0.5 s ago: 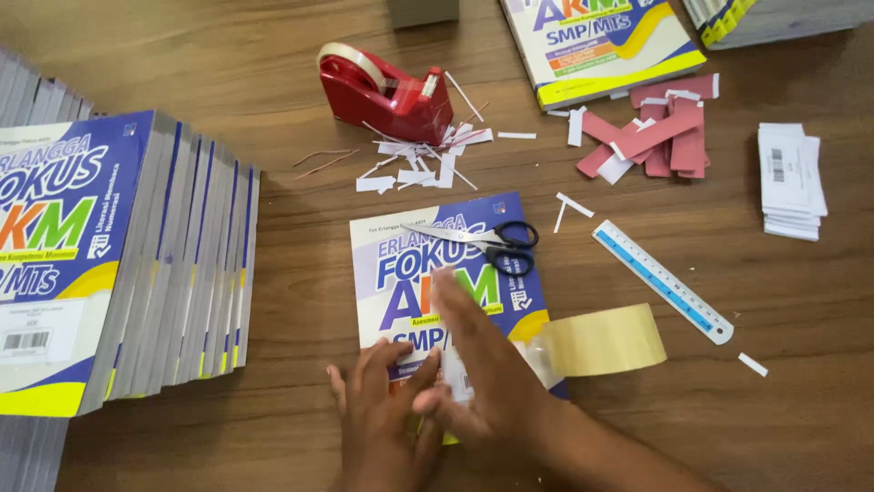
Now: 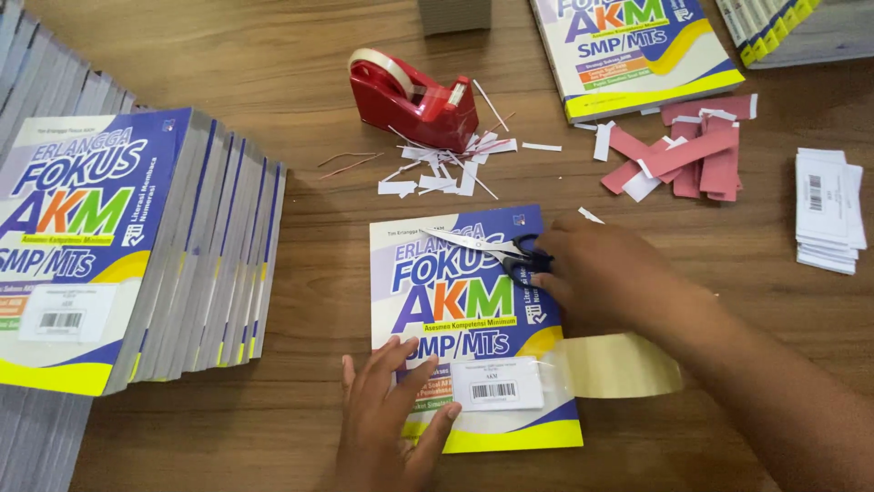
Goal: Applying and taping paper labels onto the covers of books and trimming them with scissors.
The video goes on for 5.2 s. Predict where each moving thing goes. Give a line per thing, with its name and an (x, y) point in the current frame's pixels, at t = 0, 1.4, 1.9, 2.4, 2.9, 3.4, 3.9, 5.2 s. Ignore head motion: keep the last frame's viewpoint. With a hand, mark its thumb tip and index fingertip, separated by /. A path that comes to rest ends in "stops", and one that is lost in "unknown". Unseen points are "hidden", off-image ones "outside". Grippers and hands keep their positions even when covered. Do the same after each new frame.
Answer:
black-handled scissors: (503, 251) hidden (567, 436) (567, 440) (566, 437) (568, 439) (624, 482) (678, 355)
roll of clear packing tape: (623, 366) (618, 346) (616, 341) (614, 347) (615, 339) (622, 331) (608, 282) (601, 426)
left hand: (451, 410)/(439, 369) (580, 330)/(589, 319) (576, 325)/(584, 325) (574, 331)/(584, 329) (576, 325)/(586, 325) (579, 314)/(590, 316) (563, 280)/(577, 273) outside/(510, 406)

